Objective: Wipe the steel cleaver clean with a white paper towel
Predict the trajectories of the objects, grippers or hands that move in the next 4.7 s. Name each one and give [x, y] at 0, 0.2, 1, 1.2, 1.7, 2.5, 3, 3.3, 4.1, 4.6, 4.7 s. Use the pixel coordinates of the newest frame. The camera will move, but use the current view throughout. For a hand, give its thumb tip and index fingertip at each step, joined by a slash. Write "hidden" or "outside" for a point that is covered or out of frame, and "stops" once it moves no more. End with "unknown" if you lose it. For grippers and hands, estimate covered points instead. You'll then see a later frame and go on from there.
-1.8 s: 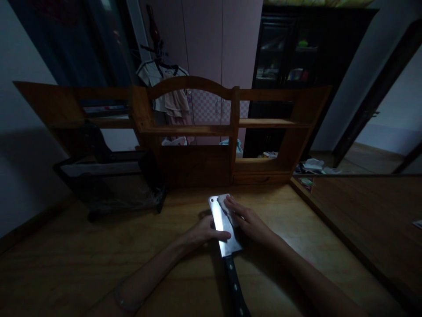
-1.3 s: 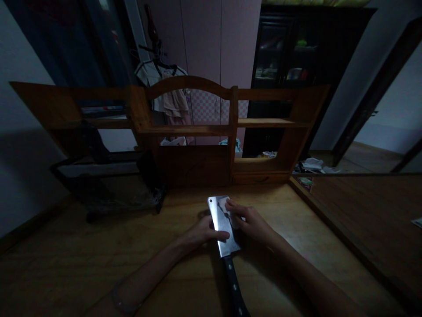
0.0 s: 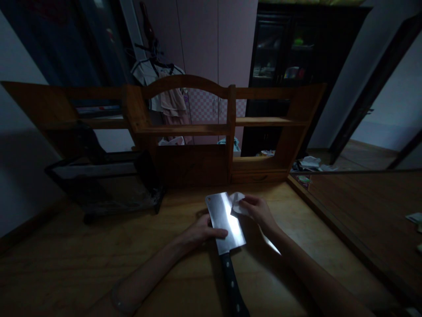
steel cleaver with black handle: [228, 241] [228, 241] [222, 235] stops
white paper towel: [238, 203] [241, 199] [214, 211] [210, 216] [220, 208] [225, 210] [225, 210] [225, 210] [217, 211] [215, 214] [219, 213]
left hand: [227, 235]/[229, 223] [227, 236]/[230, 222] [205, 199]/[221, 203] [206, 198]/[220, 203] [206, 200]/[223, 205] stops
right hand: [240, 201]/[237, 201] [243, 197]/[240, 199] [223, 226]/[212, 210] [220, 232]/[208, 215] [227, 219]/[217, 206] [245, 200]/[237, 192] [247, 200]/[238, 193] [245, 203]/[235, 197] [221, 229]/[210, 212] [223, 226]/[212, 214] [225, 222]/[214, 211]

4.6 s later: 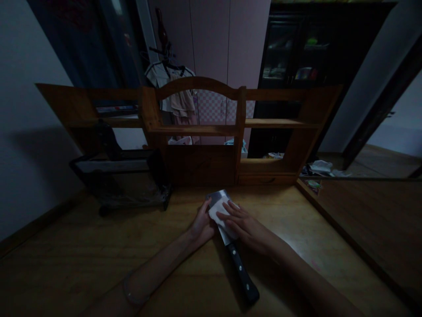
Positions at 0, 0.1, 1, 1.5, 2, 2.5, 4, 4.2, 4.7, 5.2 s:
right hand: [230, 226]/[219, 213] [232, 223]/[221, 211] [225, 234]/[213, 216] [222, 236]/[212, 216] [229, 229]/[220, 215] [230, 223]/[224, 204] [226, 231]/[217, 212] [228, 226]/[219, 209] [231, 219]/[225, 203] [233, 218]/[225, 205]

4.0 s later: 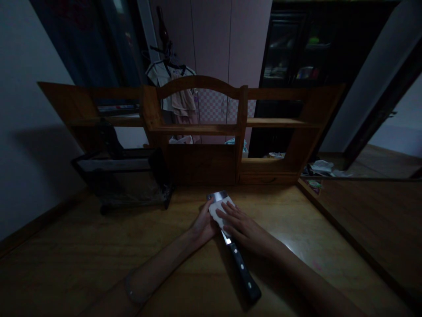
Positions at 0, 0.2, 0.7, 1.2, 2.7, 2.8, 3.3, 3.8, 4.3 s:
white paper towel: [222, 213] [226, 210] [227, 208] [230, 209] [230, 213] [225, 216] [220, 231] [233, 213] [220, 220]
left hand: [216, 200]/[230, 203] [215, 199]/[231, 204] [214, 199]/[230, 207] [217, 200]/[231, 205] [215, 200]/[230, 204] [215, 200]/[232, 205] [215, 199]/[233, 211] [215, 199]/[232, 205] [217, 200]/[229, 209]
right hand: [227, 230]/[218, 211] [229, 225]/[221, 209] [233, 218]/[226, 203] [234, 218]/[226, 205] [231, 227]/[222, 208] [231, 230]/[220, 211] [233, 241]/[215, 231] [243, 220]/[231, 214] [232, 232]/[219, 225]

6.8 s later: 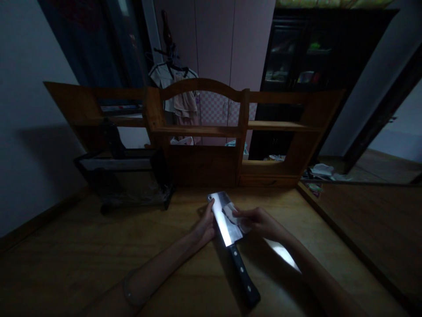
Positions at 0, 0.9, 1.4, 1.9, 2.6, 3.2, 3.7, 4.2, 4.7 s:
white paper towel: [233, 215] [227, 211] [222, 225] [221, 233] [246, 233] [222, 223] [223, 233] [220, 225] [225, 214]
left hand: [217, 201]/[234, 207] [215, 201]/[232, 208] [214, 201]/[230, 212] [213, 200]/[228, 215] [213, 200]/[231, 212] [213, 200]/[232, 211] [212, 200]/[231, 214] [214, 201]/[232, 213] [214, 200]/[231, 210]
right hand: [243, 223]/[233, 215] [235, 226]/[224, 209] [232, 237]/[217, 225] [234, 241]/[221, 240] [253, 224]/[247, 232] [235, 232]/[221, 225] [235, 243]/[222, 242] [233, 236]/[217, 230] [236, 229]/[221, 217]

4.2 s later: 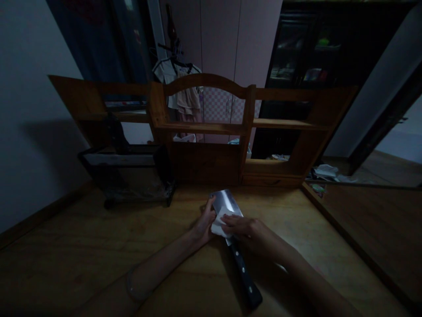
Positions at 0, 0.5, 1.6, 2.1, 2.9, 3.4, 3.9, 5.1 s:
white paper towel: [222, 224] [228, 213] [239, 214] [224, 219] [225, 215] [236, 212] [237, 219] [225, 222]
right hand: [235, 235]/[220, 228] [238, 228]/[223, 215] [250, 225]/[235, 220] [239, 236]/[220, 223] [239, 240]/[221, 219] [242, 226]/[235, 218] [241, 236]/[241, 238] [237, 243]/[218, 225]

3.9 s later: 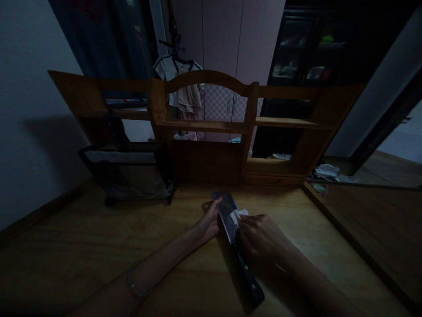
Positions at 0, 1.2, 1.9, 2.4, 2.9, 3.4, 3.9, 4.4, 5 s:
white paper towel: [239, 217] [227, 220] [241, 218] [235, 210] [226, 217] [226, 218] [226, 216] stops
left hand: [222, 199]/[236, 209] [222, 201]/[229, 209] [220, 200]/[231, 203] stops
right hand: [242, 235]/[242, 236] [238, 241]/[219, 224] [250, 229]/[239, 227] [246, 230]/[230, 211] [234, 236]/[220, 215] [237, 234]/[224, 215] [232, 235]/[220, 217] [229, 234]/[217, 216] [229, 230]/[218, 212]

